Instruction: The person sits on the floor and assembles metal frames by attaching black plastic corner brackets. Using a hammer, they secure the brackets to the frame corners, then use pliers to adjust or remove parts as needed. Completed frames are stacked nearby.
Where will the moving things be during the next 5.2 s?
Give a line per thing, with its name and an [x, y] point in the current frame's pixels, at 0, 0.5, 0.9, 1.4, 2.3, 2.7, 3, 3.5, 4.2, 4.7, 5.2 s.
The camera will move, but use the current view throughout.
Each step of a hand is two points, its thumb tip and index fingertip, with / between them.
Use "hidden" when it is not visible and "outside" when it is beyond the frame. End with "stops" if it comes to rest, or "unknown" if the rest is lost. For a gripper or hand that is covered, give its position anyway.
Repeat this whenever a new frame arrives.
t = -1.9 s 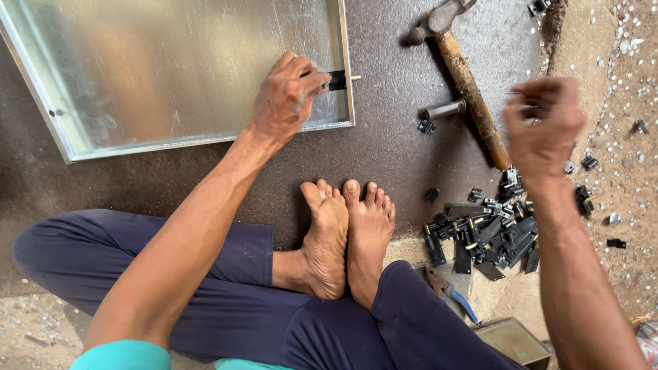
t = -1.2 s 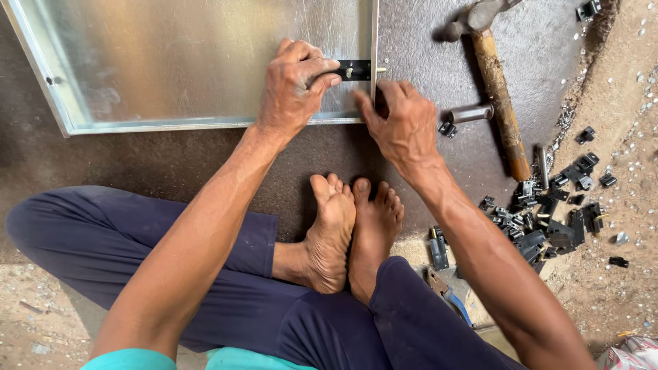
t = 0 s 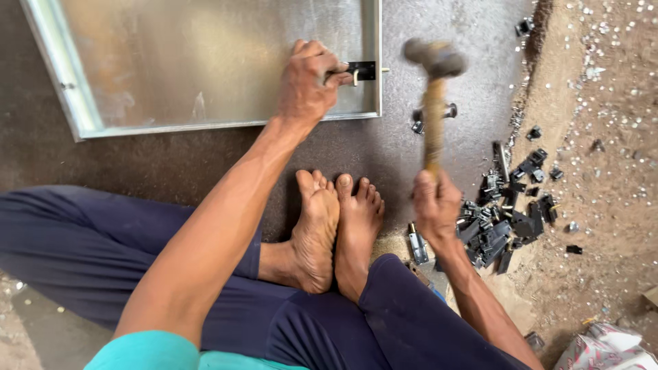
wooden-handled hammer: [435, 113] [409, 106] [461, 138] [474, 258] [428, 198] [610, 149] [438, 115] [460, 199] [452, 209] [432, 176] [552, 174]
black sliding bolt latch: [358, 71] [361, 67] [378, 73] stops
thin steel punch: [502, 161] [502, 161] [502, 161] [535, 141] [391, 46] [388, 55] [390, 55] [416, 123] [447, 207] stops
thick dark steel cylinder: [445, 111] [445, 111] [445, 111] [445, 111] [445, 111] [445, 111] [445, 111] [445, 111] [471, 102] [378, 48] [386, 50]
left hand: [352, 77]/[342, 71] [339, 66]/[338, 69] [364, 84]/[366, 67] [508, 163]/[503, 161] [390, 52]/[396, 43] [387, 60]/[392, 49] [385, 63]/[392, 53] [397, 127]/[391, 93] [464, 107]/[463, 95] [364, 56]/[382, 40] [381, 62]/[384, 47]
right hand: [424, 170]/[417, 186] [408, 166]/[405, 176] [446, 194]/[434, 212] [452, 297]/[439, 311] [429, 245]/[430, 263] [528, 223]/[493, 222] [444, 177]/[434, 201] [460, 249]/[452, 257] [443, 248]/[431, 269] [431, 220]/[420, 243] [470, 195]/[453, 196]

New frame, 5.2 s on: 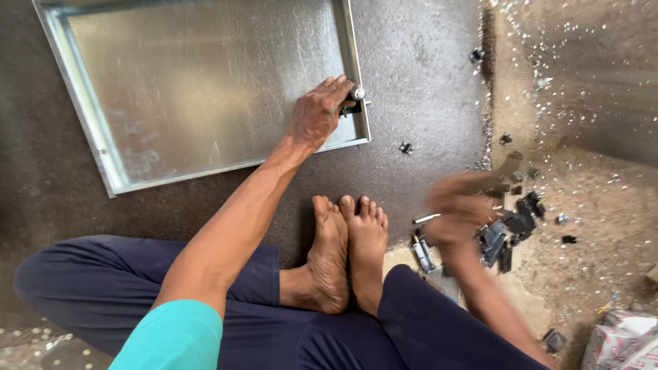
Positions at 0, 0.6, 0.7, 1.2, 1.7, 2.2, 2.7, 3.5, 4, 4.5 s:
shallow galvanized metal tray frame: [206, 87] [206, 87] [206, 87] [206, 87] [206, 87] [208, 111] [224, 126] [216, 128] [218, 127] [200, 101]
wooden-handled hammer: [509, 166] [403, 153] [429, 178] [453, 234] [453, 234] [453, 234] [436, 204] [393, 156] [375, 153] [386, 156]
thick dark steel cylinder: [356, 94] [352, 94] [349, 93] [429, 246] stops
left hand: [352, 103]/[353, 91] [346, 100]/[347, 86] [343, 110]/[348, 104] [354, 152]/[334, 123] [329, 183]/[305, 144] [330, 131]/[310, 128] [324, 157]/[310, 151] [322, 159]/[315, 152] [321, 162]/[313, 155] [337, 83]/[325, 76]
right hand: [449, 198]/[436, 203] [411, 198]/[413, 217] [437, 226]/[434, 240] [478, 170]/[481, 167] [418, 205]/[417, 197] [368, 152]/[388, 122] [450, 240]/[464, 237] [407, 201]/[405, 222] [395, 195]/[399, 216] [404, 201]/[403, 218]

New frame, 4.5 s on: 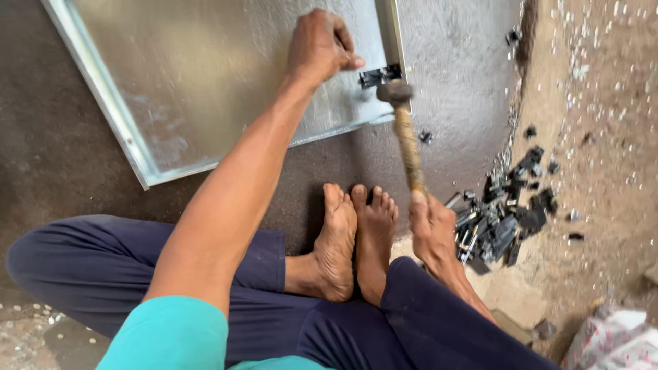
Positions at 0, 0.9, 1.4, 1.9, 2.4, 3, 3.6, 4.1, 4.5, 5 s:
shallow galvanized metal tray frame: [226, 72] [226, 72] [226, 72] [226, 72] [333, 44] [225, 91] [216, 100] stops
wooden-handled hammer: [408, 146] [409, 148] [426, 166] [448, 135] [453, 136] [458, 138] stops
black sliding bolt latch: hidden hidden hidden hidden hidden hidden [343, 143] [315, 92] [333, 112] [352, 60]
left hand: [363, 58]/[351, 49] [359, 71]/[346, 47] [360, 83]/[350, 67] [334, 137]/[318, 94] [238, 199]/outside [319, 176]/[308, 165] [343, 140]/[350, 129] [330, 108]/[316, 74] [327, 118]/[330, 93] [350, 62]/[352, 57]
right hand: [420, 195]/[414, 212] [416, 200]/[405, 221] [428, 216]/[426, 226] [448, 180]/[457, 171] [432, 159]/[468, 133] [456, 245]/[459, 224] [470, 174]/[473, 165] [500, 146]/[501, 148] [440, 98]/[444, 92] [398, 49]/[404, 19]

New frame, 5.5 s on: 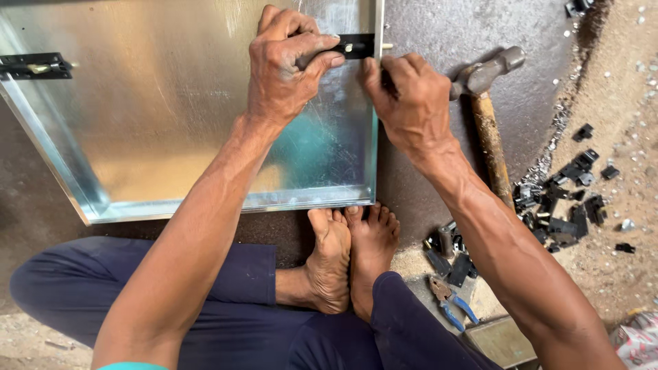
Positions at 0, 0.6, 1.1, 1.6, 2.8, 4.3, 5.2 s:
wooden-handled hammer: [491, 139] [475, 133] [432, 101] [411, 89] [480, 150] [489, 173] outside
black sliding bolt latch: [351, 47] [366, 38] [366, 51] [360, 50] [368, 46] stops
thin steel punch: [456, 221] [456, 221] hidden hidden outside [389, 152] [487, 142]
thick dark steel cylinder: [445, 242] [445, 242] [445, 242] [445, 242] [445, 242] hidden outside
left hand: [341, 58]/[334, 39] [358, 47]/[352, 37] [357, 49]/[349, 41] [355, 47]/[345, 46] outside [429, 228]/[441, 224] outside
right hand: [371, 67]/[384, 65] [470, 167]/[503, 158] [440, 161]/[442, 176] [429, 149]/[433, 173] [479, 206]/[465, 224] [481, 212]/[476, 227] [578, 186]/[525, 186]

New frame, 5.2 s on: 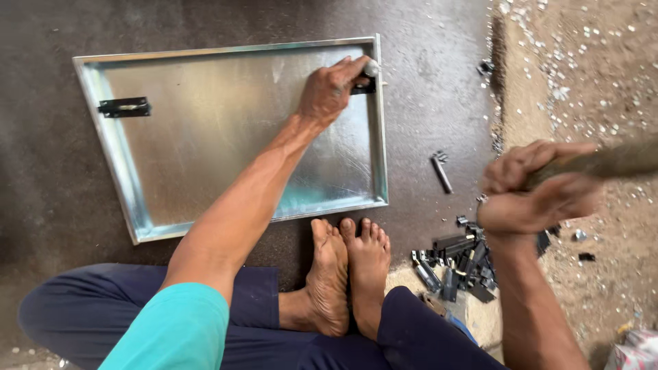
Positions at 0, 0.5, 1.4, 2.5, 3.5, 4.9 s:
shallow galvanized metal tray frame: [236, 136] [236, 136] [236, 136] [239, 152] [250, 136] [243, 142]
wooden-handled hammer: [607, 162] [530, 156] [491, 244] [491, 244] [441, 217] [375, 128]
thick dark steel cylinder: [369, 70] [367, 67] [415, 150] stops
left hand: [354, 74]/[367, 60] [353, 71]/[366, 57] [342, 101]/[343, 88] [305, 192]/[289, 198] unknown
right hand: [520, 167]/[486, 179] [468, 164]/[450, 172] [497, 178]/[500, 179] [387, 156]/[391, 148] [456, 254]/[457, 252] [405, 194]/[403, 213]

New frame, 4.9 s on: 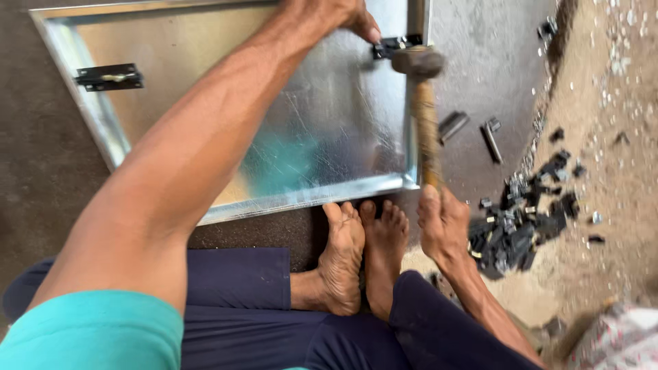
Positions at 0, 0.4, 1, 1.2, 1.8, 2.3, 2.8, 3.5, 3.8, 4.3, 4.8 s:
shallow galvanized metal tray frame: [247, 108] [243, 109] [257, 113] [251, 112] [244, 111] [236, 115] [279, 118] [281, 215] [285, 224] [287, 238] [301, 251]
wooden-handled hammer: [427, 128] [416, 137] [639, 192] [420, 151] [496, 121] [534, 115] outside stops
blue-handled pliers: [454, 307] [454, 307] [454, 307] [454, 307] [454, 307] [454, 307] [454, 307] [490, 248] [519, 204] [555, 213] [561, 221]
left hand: [377, 40]/[361, 6] [377, 52]/outside [377, 56]/outside [380, 50]/outside [373, 73]/[375, 30] [338, 25]/[337, 3] [330, 104]/[332, 81] [449, 168]/[439, 179] [442, 187]/[442, 198] [446, 187]/[452, 207] [465, 202]/[473, 218]
right hand: [432, 188]/[425, 206] [434, 190]/[427, 208] [497, 214]/[471, 206] [443, 199]/[428, 204] [496, 160]/[505, 144] [507, 133]/[508, 120] [488, 288]/[495, 279] [472, 280]/[477, 263] [499, 277]/[490, 212] [540, 296]/[529, 277] [547, 290]/[538, 277]

